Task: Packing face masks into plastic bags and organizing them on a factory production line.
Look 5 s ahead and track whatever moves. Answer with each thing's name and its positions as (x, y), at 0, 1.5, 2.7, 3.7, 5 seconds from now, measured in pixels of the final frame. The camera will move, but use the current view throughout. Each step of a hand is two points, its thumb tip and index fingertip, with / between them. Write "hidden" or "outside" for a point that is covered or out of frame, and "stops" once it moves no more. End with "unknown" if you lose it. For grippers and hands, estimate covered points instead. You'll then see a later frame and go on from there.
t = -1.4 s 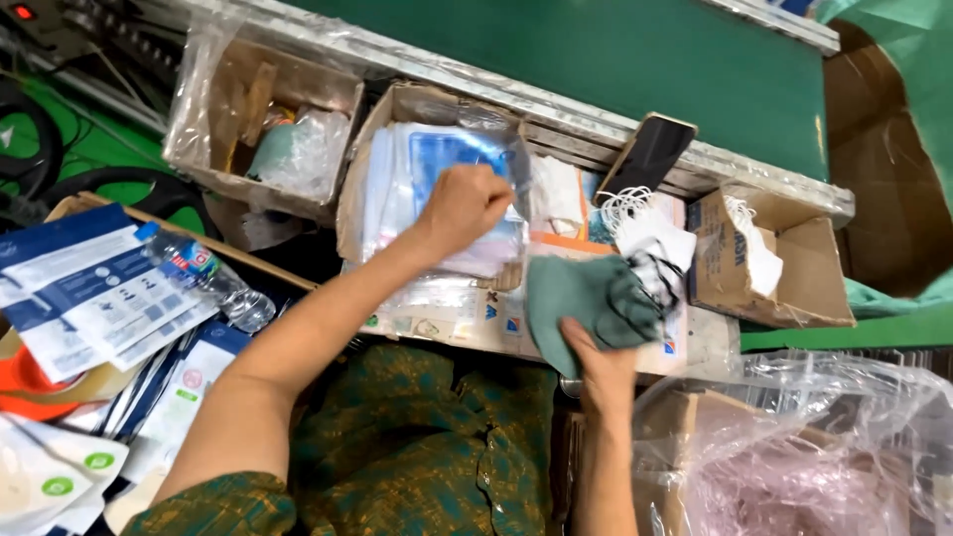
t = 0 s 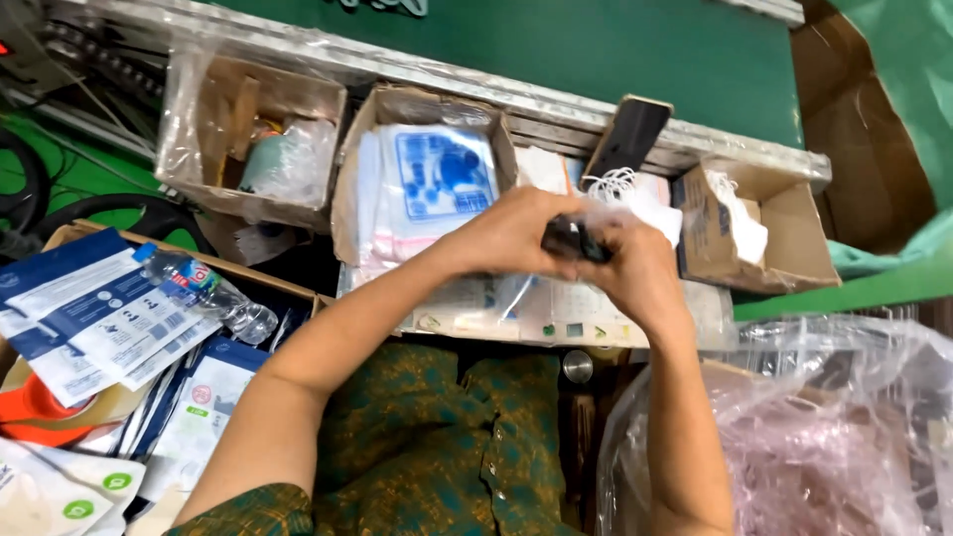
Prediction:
stack of green face masks: (573, 238) (598, 320) (616, 214) hidden hidden
clear plastic mask bag: (578, 243) (597, 312) (620, 202) hidden hidden
clear plastic mask bag: hidden (511, 233) (511, 233) (479, 227) (429, 181)
left hand: (568, 286)/(596, 182) (606, 287)/(623, 207) (581, 142)/(582, 116) (492, 257)/(493, 200) outside
right hand: (566, 272)/(586, 242) (952, 466)/(929, 474) (685, 210)/(710, 233) (546, 226)/(571, 196) (539, 173)/(550, 143)

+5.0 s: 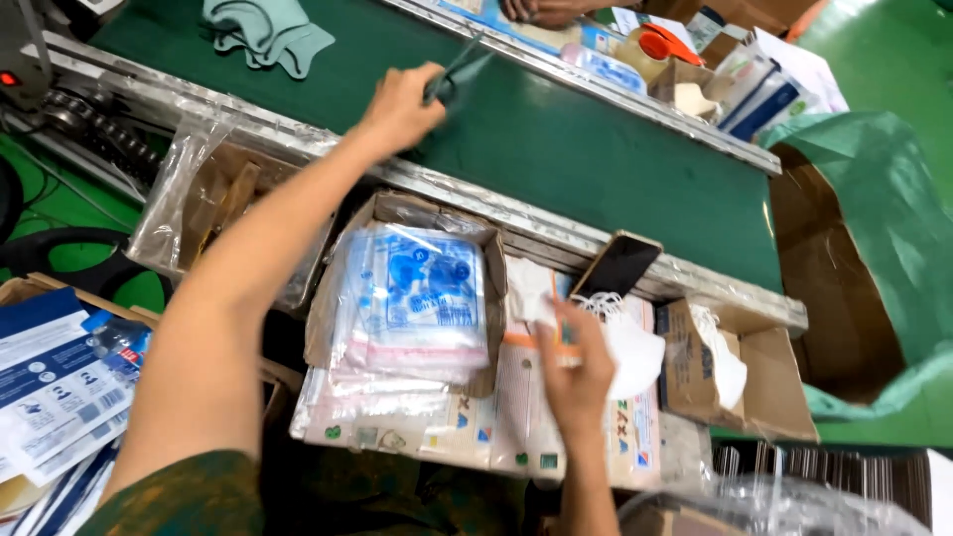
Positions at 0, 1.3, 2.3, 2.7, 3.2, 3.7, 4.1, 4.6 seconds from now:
stack of green face masks: (451, 82) (567, 454) (594, 432) (572, 385) (602, 426) (584, 444) (565, 479) (575, 496)
clear plastic mask bag: (424, 295) (424, 295) (438, 296) (464, 326) (590, 432) (590, 446) (573, 477) (580, 490)
left hand: (441, 107)/(440, 80) (569, 501)/(579, 418) (434, 309)/(434, 319) (500, 366)/(500, 366) (574, 500)/(615, 447) (598, 497)/(613, 471) (601, 477)/(623, 428) (605, 516)/(649, 470)
right hand: (539, 327)/(554, 301) (554, 476)/(579, 435) (570, 471)/(589, 463) (547, 426)/(560, 410) (616, 480)/(637, 470) (621, 495)/(631, 484) (677, 507)/(696, 494) outside

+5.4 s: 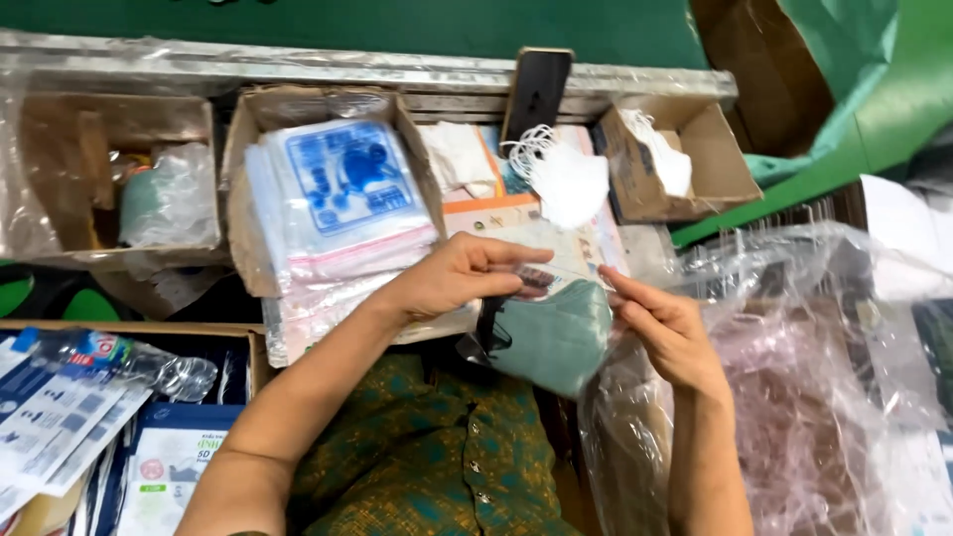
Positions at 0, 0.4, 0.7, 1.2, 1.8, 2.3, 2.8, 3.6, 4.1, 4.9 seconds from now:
stack of green face masks: (545, 333) (532, 264) (596, 36) outside outside outside outside outside hidden hidden
clear plastic mask bag: (545, 322) (533, 254) (598, 31) outside outside outside outside outside hidden hidden
stack of green face masks: hidden outside outside outside (599, 209) (527, 280) (511, 324) (494, 279) (498, 283) (538, 300)
clear plastic mask bag: hidden hidden hidden hidden (336, 199) (336, 199) (336, 199) (345, 194) (489, 268) (539, 290)
left hand: (519, 288)/(549, 247) (460, 180)/(459, 194) outside outside (456, 247)/(445, 217) (515, 301)/(506, 268) (495, 341)/(510, 318) (391, 208)/(389, 206) (483, 276)/(491, 211) (545, 307)/(554, 273)
right hand: (619, 307)/(606, 277) (610, 216)/(606, 234) (633, 52)/(653, 24) (562, 137)/(572, 106) (600, 216)/(617, 196) (525, 303)/(570, 230) (484, 318)/(498, 253) (479, 303)/(501, 264) (507, 259)/(512, 245) (544, 327)/(560, 298)

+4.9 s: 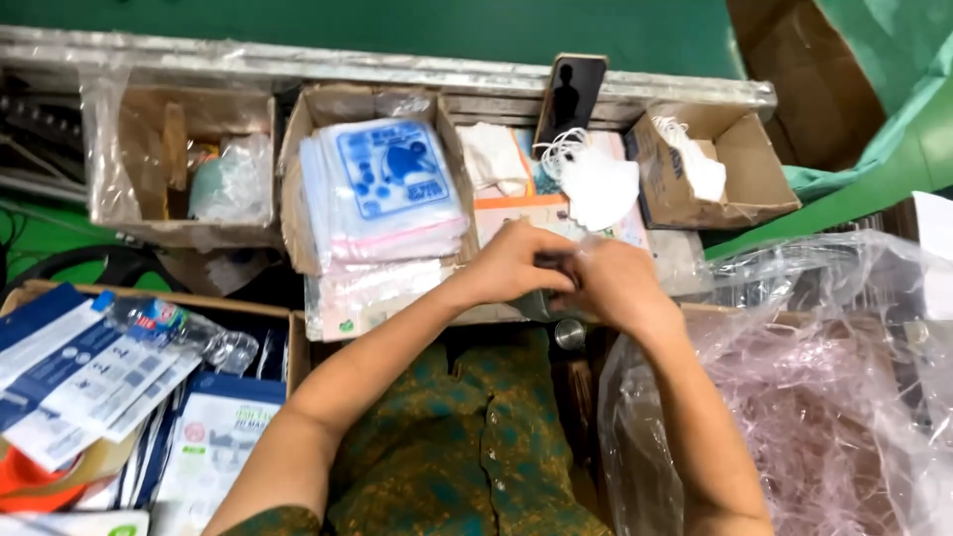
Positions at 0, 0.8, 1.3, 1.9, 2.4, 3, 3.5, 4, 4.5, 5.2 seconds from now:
stack of green face masks: (557, 283) (545, 334) (556, 321) (561, 343) (543, 276) (682, 27) (682, 27) (682, 27) hidden hidden
clear plastic mask bag: (560, 277) (549, 320) (557, 312) (560, 332) (544, 268) (682, 27) (682, 27) (682, 27) hidden hidden
stack of green face masks: hidden hidden hidden hidden outside outside outside outside outside (651, 193)
left hand: (563, 290)/(574, 258) (564, 298)/(582, 245) (565, 291)/(571, 239) (538, 270)/(567, 254) (527, 218)/(512, 207) (390, 113)/(387, 84) (355, 45)/(350, 14) (346, 42)/outside (361, 21)/outside (500, 248)/(490, 206)
right hand: (562, 312)/(580, 286) (587, 249)/(592, 235) (771, 408)/(795, 383) (646, 320)/(633, 293) (607, 247)/(636, 258) (589, 185)/(587, 170) (560, 258)/(550, 259) (569, 267)/(563, 278) (572, 245)/(567, 244) (657, 220)/(682, 198)

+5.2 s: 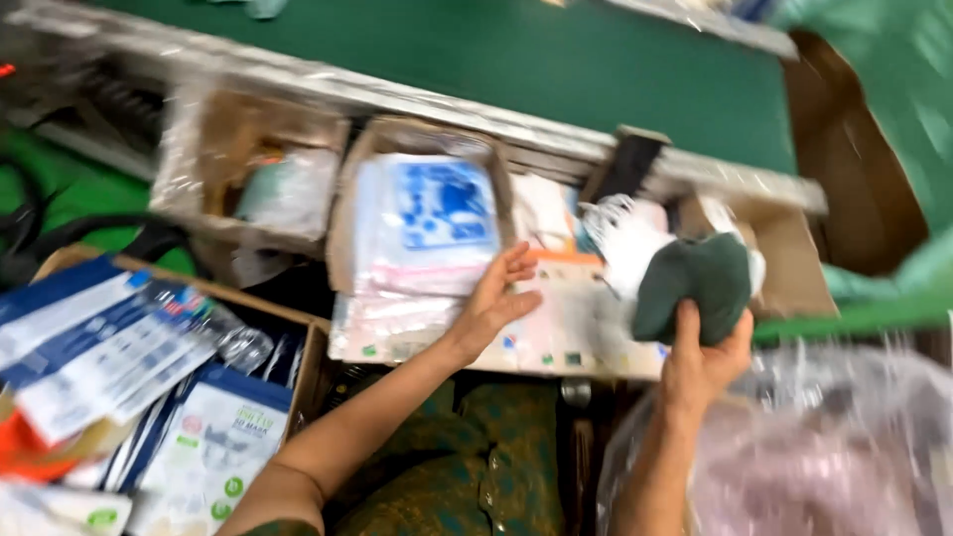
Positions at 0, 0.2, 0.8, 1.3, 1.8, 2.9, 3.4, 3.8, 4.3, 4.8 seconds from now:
stack of green face masks: (692, 287) (631, 293) (600, 342) (594, 351) (569, 336) (562, 319) (619, 346) (609, 353) (613, 368) (604, 417)
clear plastic mask bag: (439, 219) (439, 219) (439, 219) (439, 219) (439, 219) (547, 310) (605, 341) (608, 345) (613, 354) (604, 402)
left hand: (530, 298)/(526, 256) (587, 367)/(592, 299) (587, 370)/(574, 281) (564, 370)/(579, 284) (544, 320)/(554, 289) (551, 302)/(567, 257) (605, 365)/(644, 264) (607, 369)/(624, 335) (612, 349)/(639, 311) (613, 384)/(651, 323)
right hand: (687, 303)/(715, 286) (633, 327)/(660, 307) (578, 373)/(598, 334) (573, 361)/(583, 317) (546, 363)/(564, 331) (572, 305)/(593, 287) (624, 374)/(636, 349) (617, 370)/(624, 345) (633, 362)/(641, 341) (661, 331)/(669, 321)

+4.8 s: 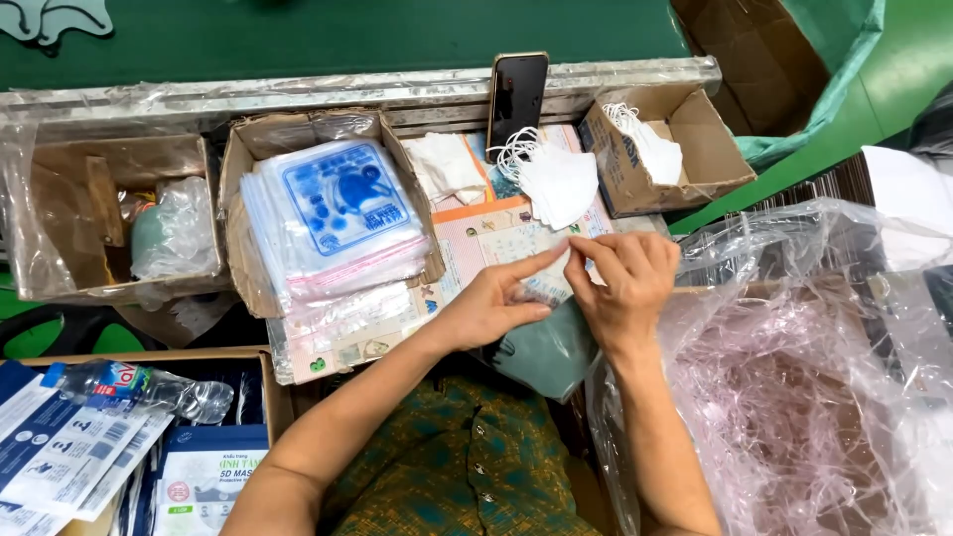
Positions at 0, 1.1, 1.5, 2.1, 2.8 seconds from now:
stack of green face masks: (545, 348) (553, 339) (548, 361) (600, 62) outside
clear plastic mask bag: (546, 332) (549, 326) (547, 354) (604, 49) outside
left hand: (546, 314)/(566, 243) (529, 290)/(546, 244) (492, 282)/(511, 285) (402, 142)/(380, 99) (526, 279)/(520, 272)
right hand: (574, 248)/(577, 236) (617, 312)/(606, 286) (642, 324)/(628, 325) (664, 86)/(674, 72) (523, 219)/(515, 225)

